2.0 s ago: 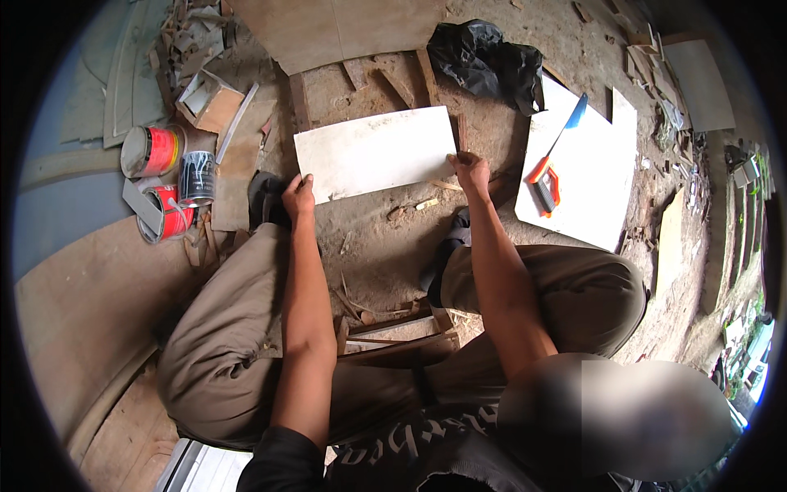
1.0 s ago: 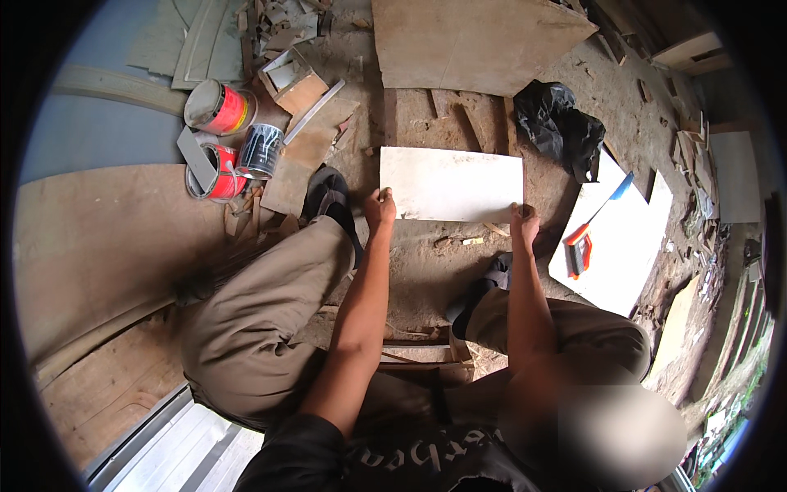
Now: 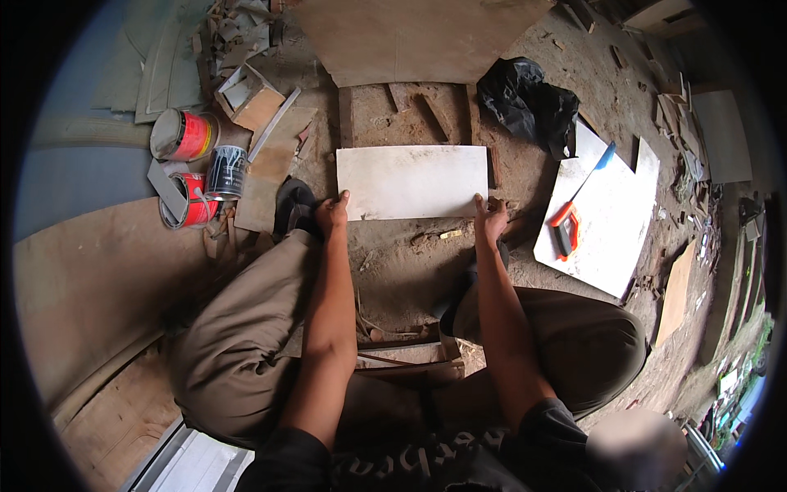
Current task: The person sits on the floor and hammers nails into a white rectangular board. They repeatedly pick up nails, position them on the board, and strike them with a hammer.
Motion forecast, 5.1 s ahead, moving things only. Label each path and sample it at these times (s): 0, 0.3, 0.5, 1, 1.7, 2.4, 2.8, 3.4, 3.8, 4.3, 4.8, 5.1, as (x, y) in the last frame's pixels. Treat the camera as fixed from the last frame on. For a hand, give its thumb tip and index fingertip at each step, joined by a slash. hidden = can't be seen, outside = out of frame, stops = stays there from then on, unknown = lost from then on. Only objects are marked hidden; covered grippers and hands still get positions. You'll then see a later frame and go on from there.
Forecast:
left hand: (347, 190)/(340, 203) (341, 194)/(331, 203) (347, 188)/(338, 198) (344, 191)/(334, 199) (343, 195)/(327, 196) (405, 204)/(354, 176) (401, 206)/(355, 175) (373, 203)/(358, 176) (370, 174)/(356, 153) (347, 198)/(350, 161) (338, 209)/(329, 195) (344, 204)/(339, 202)
right hand: (477, 197)/(488, 199) (471, 196)/(484, 202) (480, 196)/(493, 207) (474, 192)/(485, 203) (475, 203)/(485, 193) (427, 209)/(455, 200) (435, 212)/(456, 200) (448, 209)/(464, 186) (481, 183)/(499, 172) (550, 198)/(553, 166) (474, 213)/(493, 192) (476, 211)/(488, 200)

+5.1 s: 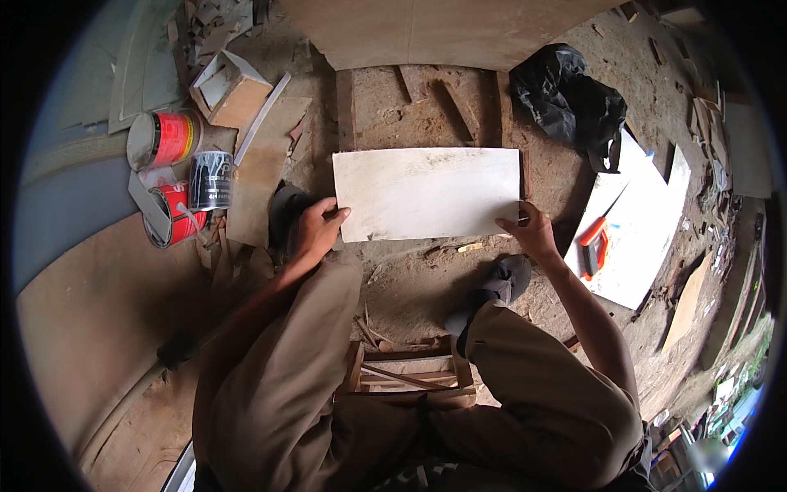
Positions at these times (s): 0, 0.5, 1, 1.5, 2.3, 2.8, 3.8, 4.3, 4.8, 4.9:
left hand: (347, 211)/(342, 207) (344, 203)/(341, 194) (342, 205)/(339, 196) (341, 204)/(330, 167) (340, 201)/(361, 165) (340, 201)/(361, 165) (363, 210)/(361, 160) (368, 221)/(364, 164) (383, 224)/(390, 183) (409, 206)/(409, 172)
right hand: (500, 222)/(513, 206) (507, 212)/(512, 203) (506, 214)/(512, 206) (505, 215)/(498, 197) (502, 214)/(519, 187) (500, 216)/(515, 196) (500, 213)/(478, 191) (464, 232)/(434, 202) (460, 232)/(437, 202) (454, 233)/(430, 203)

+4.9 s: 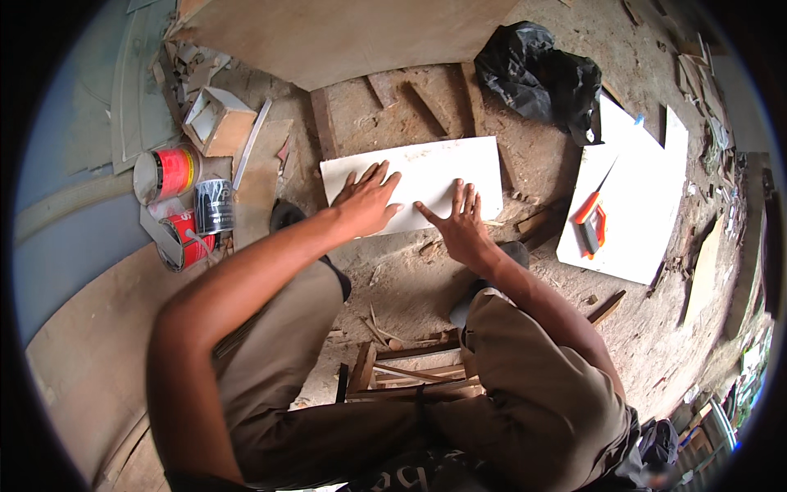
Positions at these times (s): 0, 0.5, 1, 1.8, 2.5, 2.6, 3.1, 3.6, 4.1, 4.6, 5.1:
small metal nail: hidden hidden hidden hidden hidden hidden hidden hidden (472, 184) (492, 161) (491, 143)
left hand: (397, 207)/(394, 174) (448, 181)/(442, 155) (444, 183)/(437, 156) (442, 184)/(436, 155) (450, 185)/(443, 157) (444, 184)/(436, 156) (444, 184)/(437, 156) (445, 184)/(439, 155) (460, 183)/(470, 163) (466, 182)/(480, 156) (470, 172)/(476, 147)
right hand: (448, 228)/(420, 201) (467, 226)/(459, 200) (565, 110)/(570, 96) (579, 100)/(585, 98) (570, 97)/(569, 89) (561, 97)/(561, 90) (581, 145)/(585, 146) (467, 212)/(478, 183) (473, 211)/(478, 190) (497, 167)/(499, 166) (500, 153)/(494, 149)

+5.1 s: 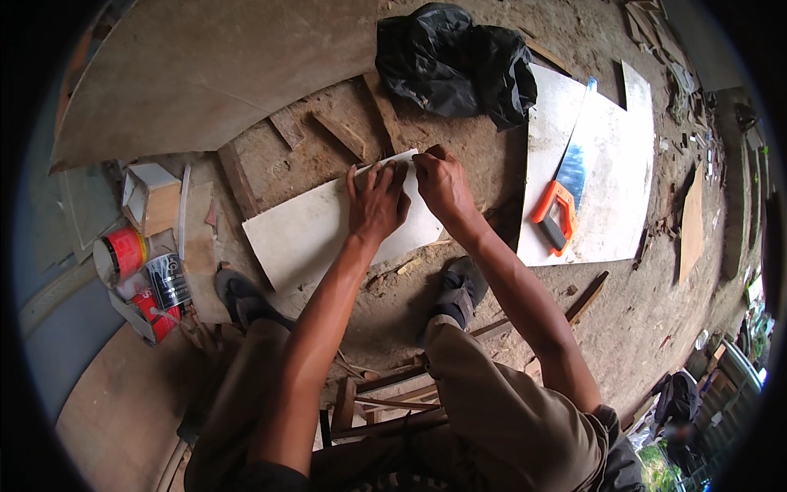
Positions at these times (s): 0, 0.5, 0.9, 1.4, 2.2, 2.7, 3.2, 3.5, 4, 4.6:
large white notched panel: (588, 169) (588, 169) (588, 169) (588, 169) (588, 169) (588, 169) (590, 174) (623, 166) (623, 153) (623, 153)
handsaw with orange handle: (564, 181) (564, 181) (564, 181) (564, 181) (564, 181) (564, 181) (575, 173) (610, 161) stops
long wooden batten: hidden hidden hidden hidden hidden hidden (498, 240) (498, 240) (530, 210) (522, 169)
left hand: (400, 193)/(400, 164) (409, 178)/(404, 165) (403, 164)/(394, 155) (402, 163)/(398, 157) (403, 160)/(395, 158) (402, 159)/(394, 158) (402, 157)/(393, 158) (403, 157)/(394, 157) (403, 159)/(396, 157) (409, 160)/(402, 158)
right hand: (425, 166)/(419, 162) (417, 169)/(415, 165) (417, 158)/(412, 152) (415, 164)/(414, 153) (469, 165)/(499, 140) (492, 179)/(499, 169) (504, 258)/(517, 248) (556, 230)/(577, 221) (514, 211)/(548, 204) (505, 202)/(528, 174)

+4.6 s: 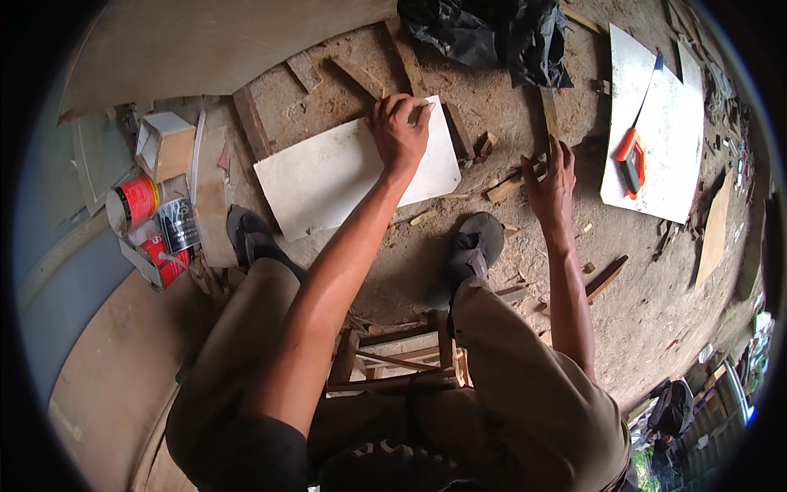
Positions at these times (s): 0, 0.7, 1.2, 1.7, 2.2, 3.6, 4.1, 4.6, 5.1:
long wooden batten: (550, 129) (554, 158) stops
claw hammer with wooden handle: (566, 323) (566, 323) (566, 323) (566, 323) (559, 303) hidden (501, 134) (500, 133) (471, 163)
small metal nail: (430, 106) (328, 101) outside (571, 428) (569, 409) (409, 163) (417, 140) (423, 123) (427, 109)
left hand: (430, 109)/(423, 106) (326, 107)/(326, 93) outside (561, 431)/(587, 425) (562, 415)/(582, 402) (414, 163)/(408, 159) (432, 128)/(429, 123) (427, 129)/(423, 124) (426, 113)/(421, 109)
right hand: (529, 162)/(556, 136) (559, 181)/(568, 162) (643, 350)/(649, 319) (593, 311)/(591, 302) (542, 277)/(544, 285) (707, 204)/(689, 211) (490, 178)/(495, 187) (474, 165)/(475, 171) (462, 202)/(466, 208)

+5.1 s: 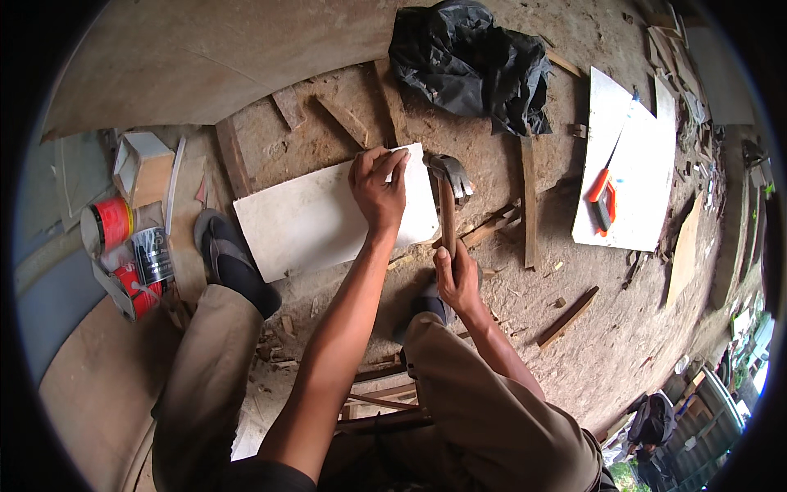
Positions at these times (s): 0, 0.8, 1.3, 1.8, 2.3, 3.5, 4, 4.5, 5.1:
claw hammer with wooden handle: (448, 209) (438, 202) (434, 204) (432, 198) (432, 199) (444, 200) (443, 203) (439, 201) (433, 199)

